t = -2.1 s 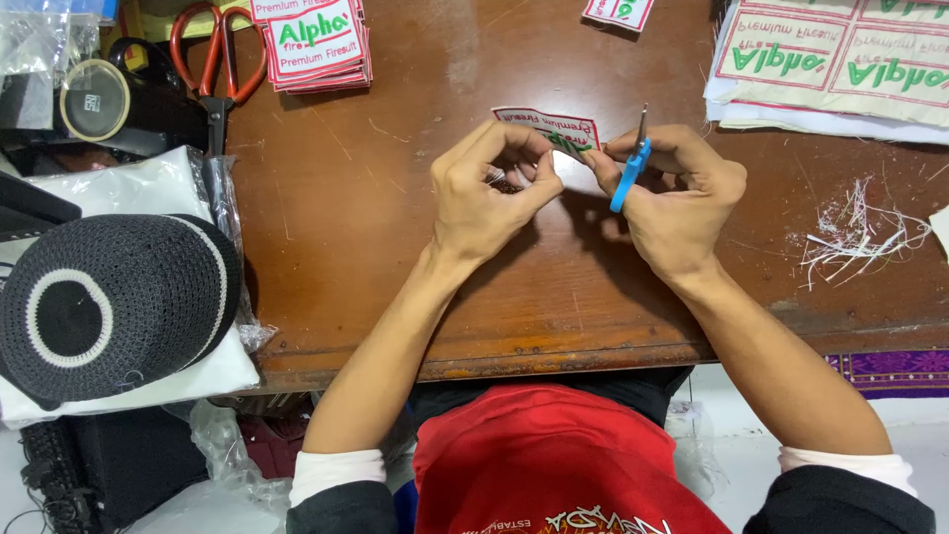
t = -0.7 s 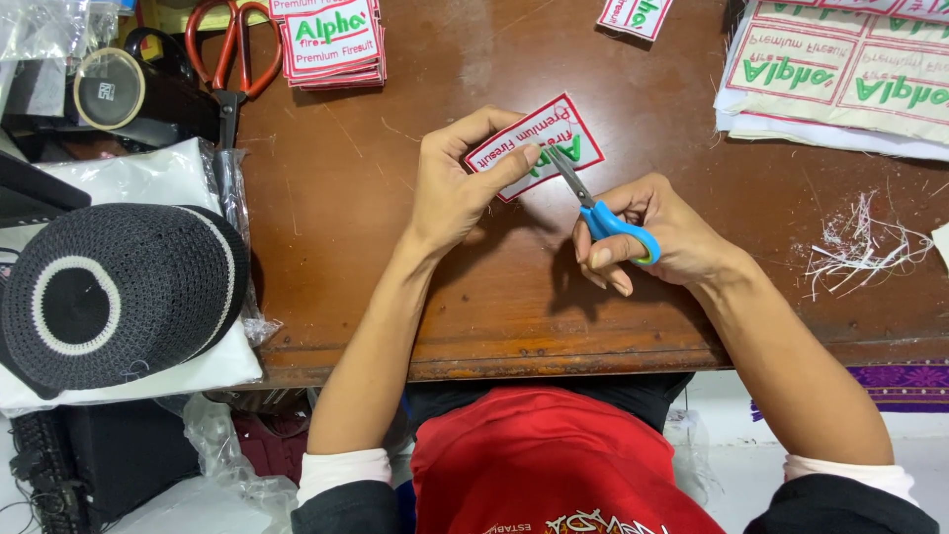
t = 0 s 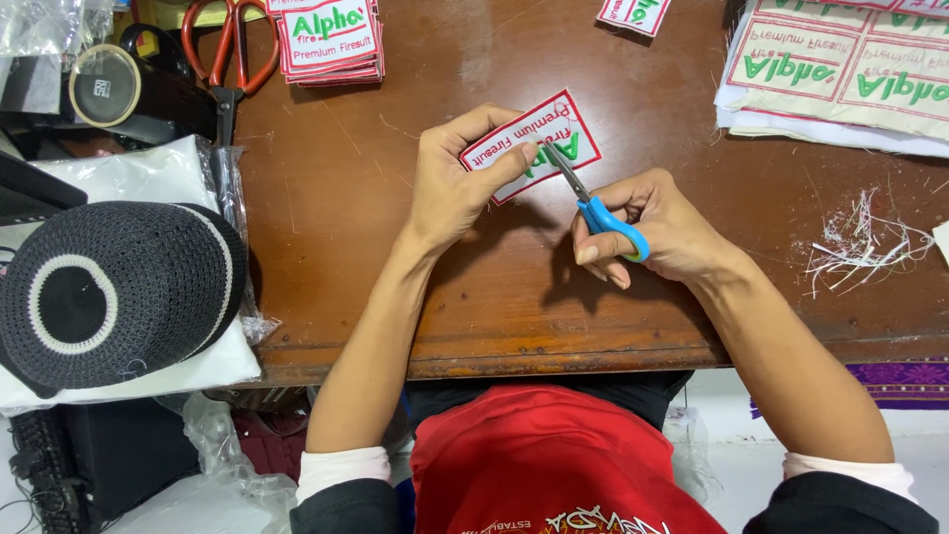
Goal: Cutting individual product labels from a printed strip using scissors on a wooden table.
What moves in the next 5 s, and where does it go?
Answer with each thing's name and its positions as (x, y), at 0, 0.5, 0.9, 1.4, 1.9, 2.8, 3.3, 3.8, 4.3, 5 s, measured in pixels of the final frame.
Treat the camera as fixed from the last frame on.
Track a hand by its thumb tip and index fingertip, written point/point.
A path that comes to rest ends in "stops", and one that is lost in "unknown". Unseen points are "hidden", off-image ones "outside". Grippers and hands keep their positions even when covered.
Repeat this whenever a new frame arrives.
white Alpha fabric label with red border: (532, 145) (530, 149) (530, 149) (530, 148) (523, 143) (516, 107) (516, 105) (578, 149) (575, 147) (545, 122)
small blue-handled scissors: (590, 206) (587, 206) (587, 206) (589, 207) (580, 230) (608, 179) (601, 170) (581, 168) (573, 162) (571, 183)
left hand: (537, 151)/(537, 128) (537, 154)/(537, 131) (537, 155)/(536, 132) (535, 155)/(535, 134) (531, 149)/(528, 128) (504, 113)/(501, 94) (506, 120)/(452, 45) (588, 158)/(579, 174) (574, 149)/(572, 158) (532, 126)/(519, 64)
right hand: (575, 262)/(585, 256) (569, 261)/(588, 258) (568, 262)/(583, 255) (569, 265)/(585, 257) (567, 295)/(579, 279) (568, 225)/(582, 219) (564, 223)/(593, 187) (576, 196)/(612, 196) (579, 196)/(602, 181) (564, 234)/(558, 206)

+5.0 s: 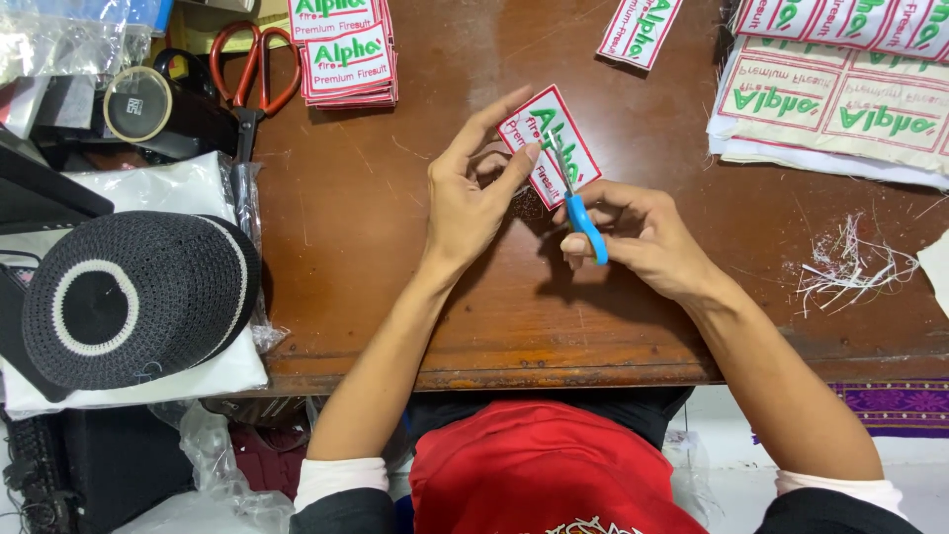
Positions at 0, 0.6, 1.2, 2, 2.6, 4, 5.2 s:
white Alpha fabric label with red border: (549, 145) (567, 154) (569, 149) (576, 142) (536, 172) (566, 193) (530, 177)
small blue-handled scissors: (572, 202) (571, 202) (566, 197) (566, 196) (656, 140) (648, 144) (581, 202)
left hand: (537, 149)/(526, 94) (537, 147)/(535, 110) (538, 144)/(519, 111) (537, 146)/(506, 127) (542, 152)/(524, 118) (573, 178)/(574, 165) (537, 157)/(531, 148)
right hand: (566, 248)/(560, 223) (569, 239)/(560, 231) (570, 233)/(551, 219) (570, 234)/(550, 217) (609, 177)/(646, 134) (602, 170)/(635, 139) (578, 243)/(574, 233)

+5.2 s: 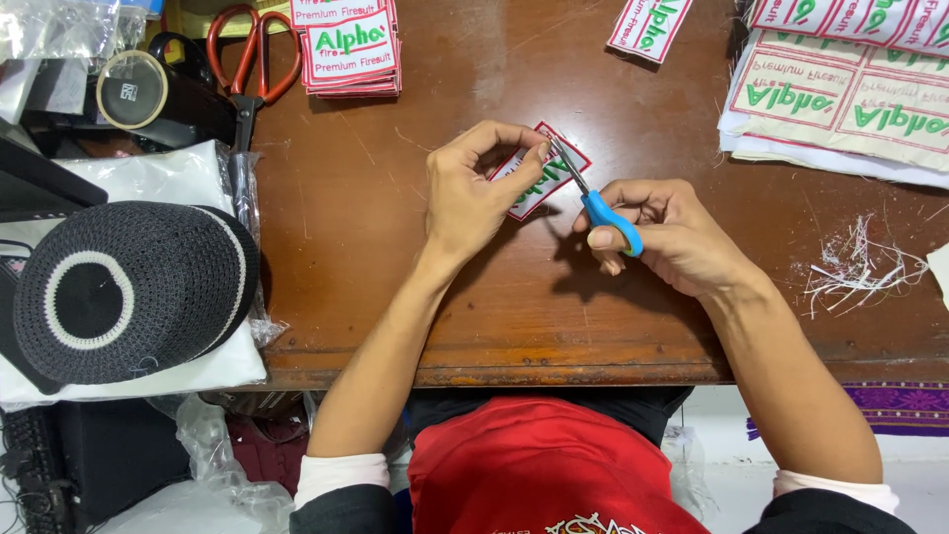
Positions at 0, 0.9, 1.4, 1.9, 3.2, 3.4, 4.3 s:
white Alpha fabric label with red border: (540, 172) (536, 176) (533, 173) (564, 192) (590, 205) stops
small blue-handled scissors: (592, 199) (592, 199) (590, 197) (639, 142) stops
left hand: (547, 151)/(541, 141) (547, 156)/(537, 147) (539, 154)/(536, 145) (566, 177)/(567, 166) (589, 178)/(595, 161) (587, 182)/(592, 176) (589, 180)/(591, 174)
right hand: (588, 241)/(584, 231) (589, 241)/(587, 235) (586, 240)/(584, 229) (600, 177)/(625, 144) (603, 177)/(631, 144) (599, 180)/(627, 148) (596, 181)/(624, 149)

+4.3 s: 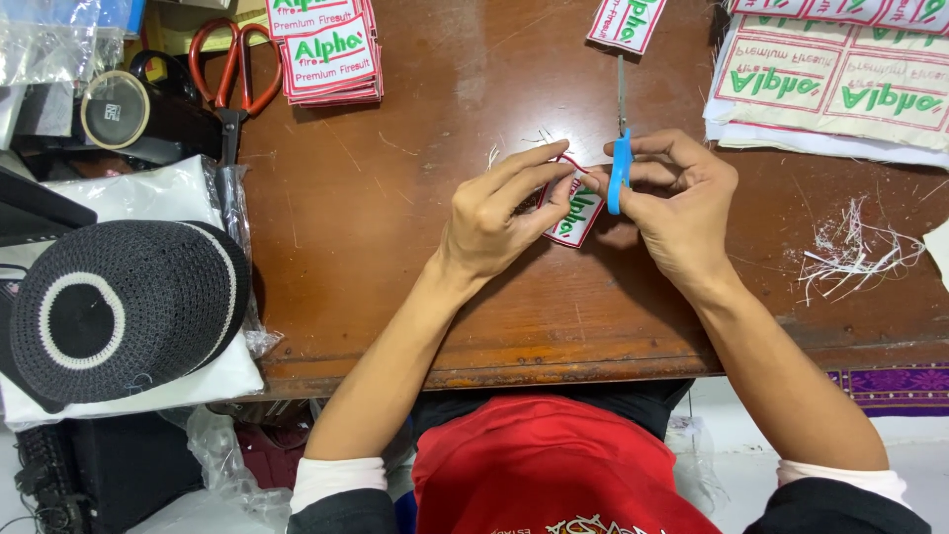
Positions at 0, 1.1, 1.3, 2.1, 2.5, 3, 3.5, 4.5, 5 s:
white Alpha fabric label with red border: (572, 202) (527, 183) (527, 181) (529, 174) (550, 164) (554, 162) (553, 161) (585, 182) (560, 203)
small blue-handled scissors: (621, 141) (577, 199) (570, 200) (580, 191) (565, 201) (565, 197) (565, 196) (639, 126) (650, 124)
left hand: (569, 178)/(570, 172) (515, 145)/(518, 143) (515, 145)/(518, 144) (510, 136)/(510, 131) (517, 136)/(510, 126) (524, 136)/(515, 128) (522, 135)/(513, 126) (514, 187)/(508, 159) (551, 180)/(538, 128)
right hand: (576, 178)/(603, 145) (572, 250)/(574, 231) (570, 247)/(569, 240) (571, 241)/(574, 225) (564, 243)/(563, 238) (566, 235)/(563, 233) (565, 235)/(561, 230) (583, 168)/(622, 139) (592, 162)/(628, 133)

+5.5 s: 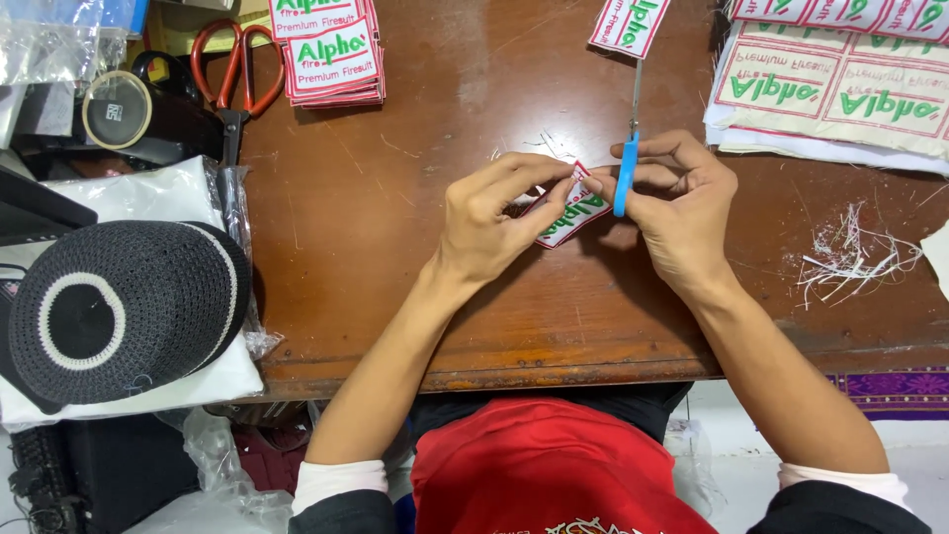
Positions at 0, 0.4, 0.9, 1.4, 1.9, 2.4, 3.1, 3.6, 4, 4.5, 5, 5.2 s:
white Alpha fabric label with red border: (569, 206) (567, 212) (567, 208) (562, 212) (563, 213) (563, 212) (542, 186) stops
small blue-handled scissors: (632, 142) (621, 149) (627, 145) (618, 148) (621, 148) (622, 147) (584, 209) (576, 209) (578, 205) (586, 199) (575, 210) (574, 209)
left hand: (570, 183)/(577, 172) (566, 182)/(570, 178) (568, 178)/(571, 171) (566, 179)/(567, 176) (564, 192)/(561, 179) (567, 194)/(565, 185) (532, 159)/(530, 151) (532, 164)/(530, 151) (531, 164)/(529, 152) (532, 165)/(530, 154) (526, 155)/(527, 150) (526, 154)/(529, 149)
right hand: (585, 177)/(618, 146) (570, 187)/(605, 155) (574, 181)/(613, 150) (571, 183)/(607, 152) (574, 185)/(610, 154) (573, 187)/(612, 156) (574, 264)/(578, 238) (569, 258)/(575, 243) (569, 254)/(575, 241) (578, 250)/(581, 231) (570, 257)/(573, 247) (568, 252)/(574, 244)

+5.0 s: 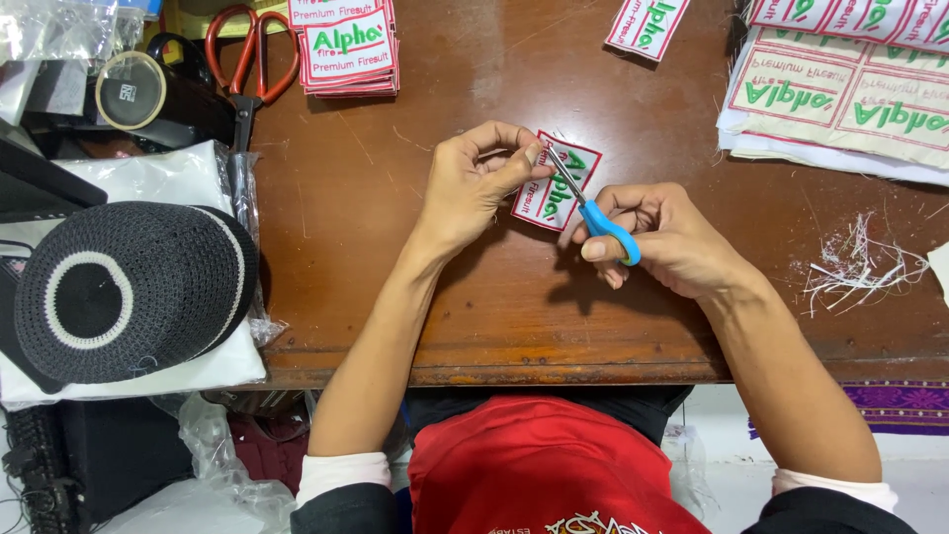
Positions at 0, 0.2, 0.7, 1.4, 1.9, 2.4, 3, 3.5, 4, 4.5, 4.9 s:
white Alpha fabric label with red border: (556, 181) (558, 183) (558, 183) (581, 198) (595, 185) (583, 189) (595, 198) (599, 190) (595, 196) (575, 191) (576, 193)
small blue-handled scissors: (589, 208) (587, 207) (585, 205) (652, 138) (667, 135) (642, 154) (660, 143) (662, 146) (693, 124) (602, 210) (600, 202)
left hand: (541, 152)/(541, 147) (541, 150)/(544, 146) (540, 147)/(542, 146) (561, 161)/(564, 163) (526, 163)/(524, 160) (572, 169)/(561, 146) (591, 173)/(591, 155) (576, 172)/(573, 164) (561, 163)/(568, 162) (542, 146)/(546, 146) (547, 148)/(550, 145)
right hand: (582, 254)/(585, 245) (580, 250)/(586, 242) (580, 254)/(585, 237) (602, 173)/(642, 148) (601, 164)/(651, 143) (595, 184)/(640, 158) (605, 176)/(647, 152) (616, 169)/(661, 149) (628, 163)/(681, 141) (594, 257)/(599, 245) (592, 241)/(598, 239)

